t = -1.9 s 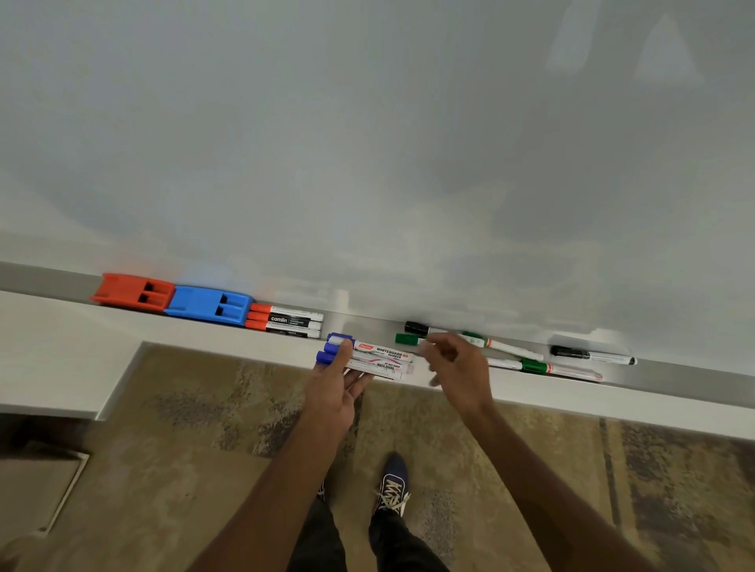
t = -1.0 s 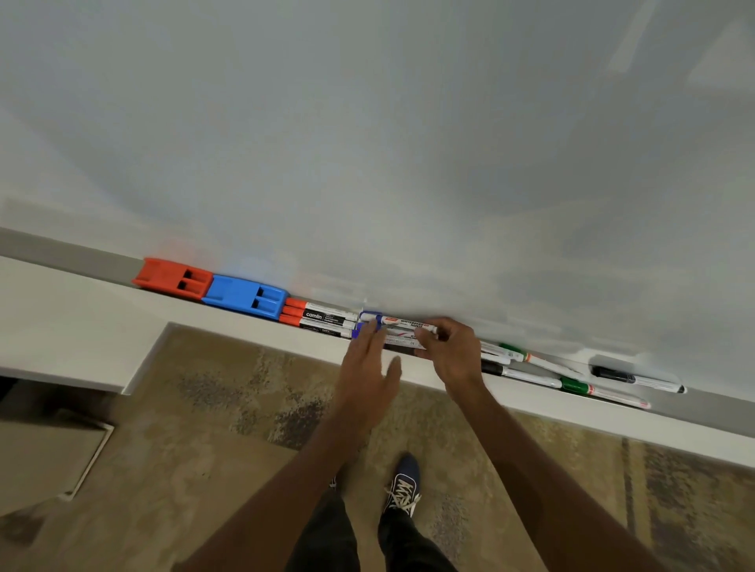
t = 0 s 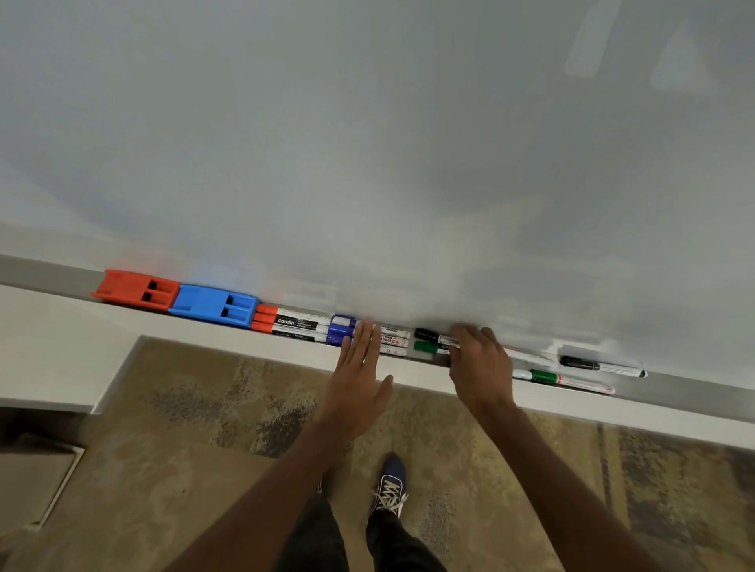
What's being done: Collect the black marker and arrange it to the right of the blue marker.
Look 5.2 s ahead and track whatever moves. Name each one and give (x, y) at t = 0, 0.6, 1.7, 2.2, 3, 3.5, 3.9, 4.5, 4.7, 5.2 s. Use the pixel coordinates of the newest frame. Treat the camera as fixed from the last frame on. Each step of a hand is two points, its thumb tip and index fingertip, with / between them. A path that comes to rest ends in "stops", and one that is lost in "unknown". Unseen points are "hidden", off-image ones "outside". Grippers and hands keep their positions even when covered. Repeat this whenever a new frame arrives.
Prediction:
black-capped marker: (449, 340) (442, 345) (434, 390) (453, 394) (495, 401) (504, 405) (480, 400) (425, 397) (424, 398) (459, 392)
black-capped marker: (516, 373) (516, 373) (492, 376) (482, 398) (545, 403) (554, 407) (523, 401) (457, 393) (458, 395) (497, 389)
black-capped marker with clip: (603, 367) (603, 367) (603, 367) (603, 367) (603, 376) (518, 386) (493, 380) (431, 376) (431, 378) (465, 372)
slim green-capped marker: (447, 351) (447, 351) (447, 351) (447, 351) (447, 351) (447, 351) (447, 351) (457, 362) (459, 362) (592, 369)
left hand: (391, 373)/(375, 325) (409, 369)/(396, 340) (437, 379)/(439, 377) (461, 385)/(459, 377) (505, 388)/(502, 383) (517, 392)/(514, 384) (491, 388)/(484, 380) (437, 378)/(426, 375) (436, 381)/(425, 376) (473, 373)/(463, 372)
right hand: (464, 357)/(453, 340) (471, 370)/(453, 350) (502, 384)/(498, 374) (504, 401)/(497, 388) (652, 410)/(635, 384) (551, 402)/(543, 391) (518, 389)/(509, 383) (492, 373)/(475, 361) (493, 374)/(478, 363) (637, 413)/(617, 383)

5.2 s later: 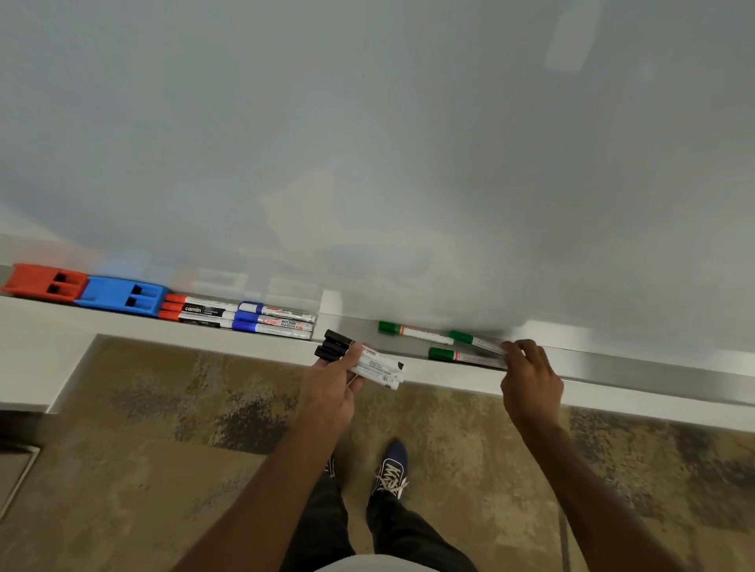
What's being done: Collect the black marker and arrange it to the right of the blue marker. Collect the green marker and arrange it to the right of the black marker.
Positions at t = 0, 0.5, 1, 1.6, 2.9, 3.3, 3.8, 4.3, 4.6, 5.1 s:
black-capped marker: (357, 370) (368, 373) (371, 376) (376, 367) (355, 341) (351, 342) stops
black-capped marker: (363, 362) (374, 365) (378, 368) (380, 360) (358, 333) (353, 333) stops
black-capped marker with clip: (365, 351) (376, 354) (379, 357) (384, 349) (359, 323) (355, 323) stops
green-capped marker with orange band: (416, 334) (416, 334) (414, 332) (472, 349) stops
left hand: (360, 351)/(357, 351) (371, 355)/(368, 354) (374, 360)/(369, 358) (384, 351)/(359, 334) (375, 358)/(351, 314) (367, 369)/(348, 322) (369, 370)/(348, 323) (391, 362)/(383, 332) (405, 370)/(404, 349) (437, 381)/(436, 358)
right hand: (520, 384)/(505, 356) (483, 361)/(476, 351) (447, 354)/(431, 344) (497, 364)/(489, 350) (374, 332)/(380, 326) (366, 320)/(379, 324) (374, 320)/(382, 322) (475, 365)/(481, 341) (487, 367)/(486, 349) (480, 360)/(480, 342)

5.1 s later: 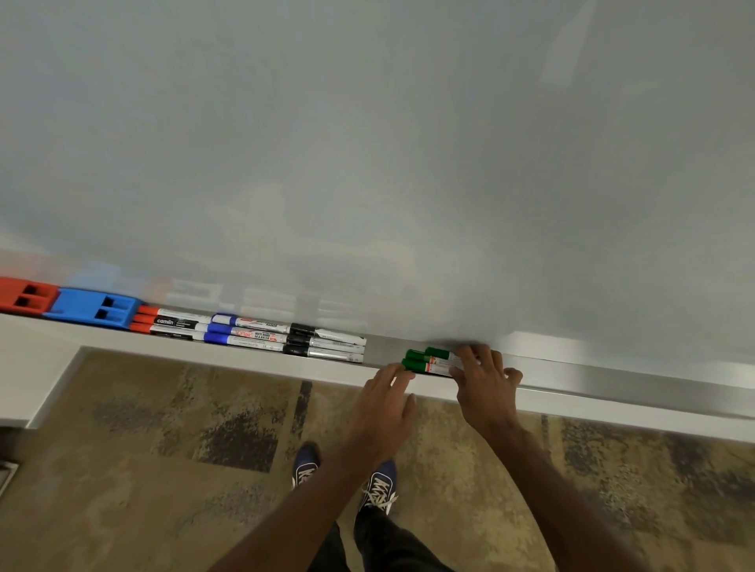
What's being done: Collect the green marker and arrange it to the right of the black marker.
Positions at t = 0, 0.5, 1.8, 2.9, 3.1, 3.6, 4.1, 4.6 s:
slim green-capped marker: (458, 357) (457, 360) (445, 358) (403, 349) (403, 349) (401, 344) (400, 345) (409, 345)
green-capped marker with orange band: (445, 362) (442, 363) (442, 367) (406, 358) (406, 357) (402, 355) (401, 352) (411, 355)
green-capped marker with orange band: (441, 370) (439, 370) (439, 372) (407, 370) (407, 369) (399, 365) (399, 362) (410, 364)
left hand: (411, 394)/(412, 370) (410, 373)/(403, 342) (417, 366)/(411, 348) (380, 335)/(382, 344) (379, 339)/(382, 342) (377, 333)/(379, 332) (384, 368)/(382, 343) (416, 392)/(401, 344)
right hand: (457, 372)/(457, 353) (454, 374)/(457, 356) (451, 376)/(454, 361) (437, 361)/(431, 358) (437, 361)/(431, 359) (431, 362)/(429, 355) (425, 359)/(427, 351) (428, 360)/(431, 347)

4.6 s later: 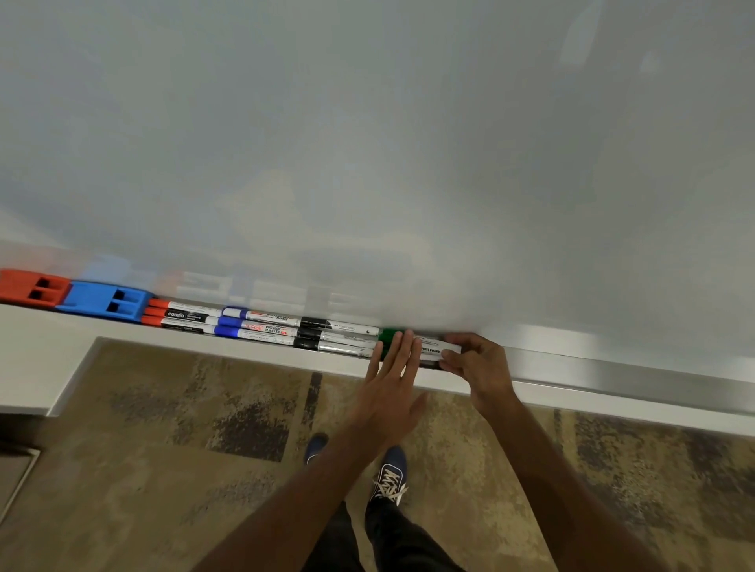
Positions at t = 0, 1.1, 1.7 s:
right hand: (442, 355)/(445, 342) (422, 350)/(441, 337) (442, 377)/(448, 348)

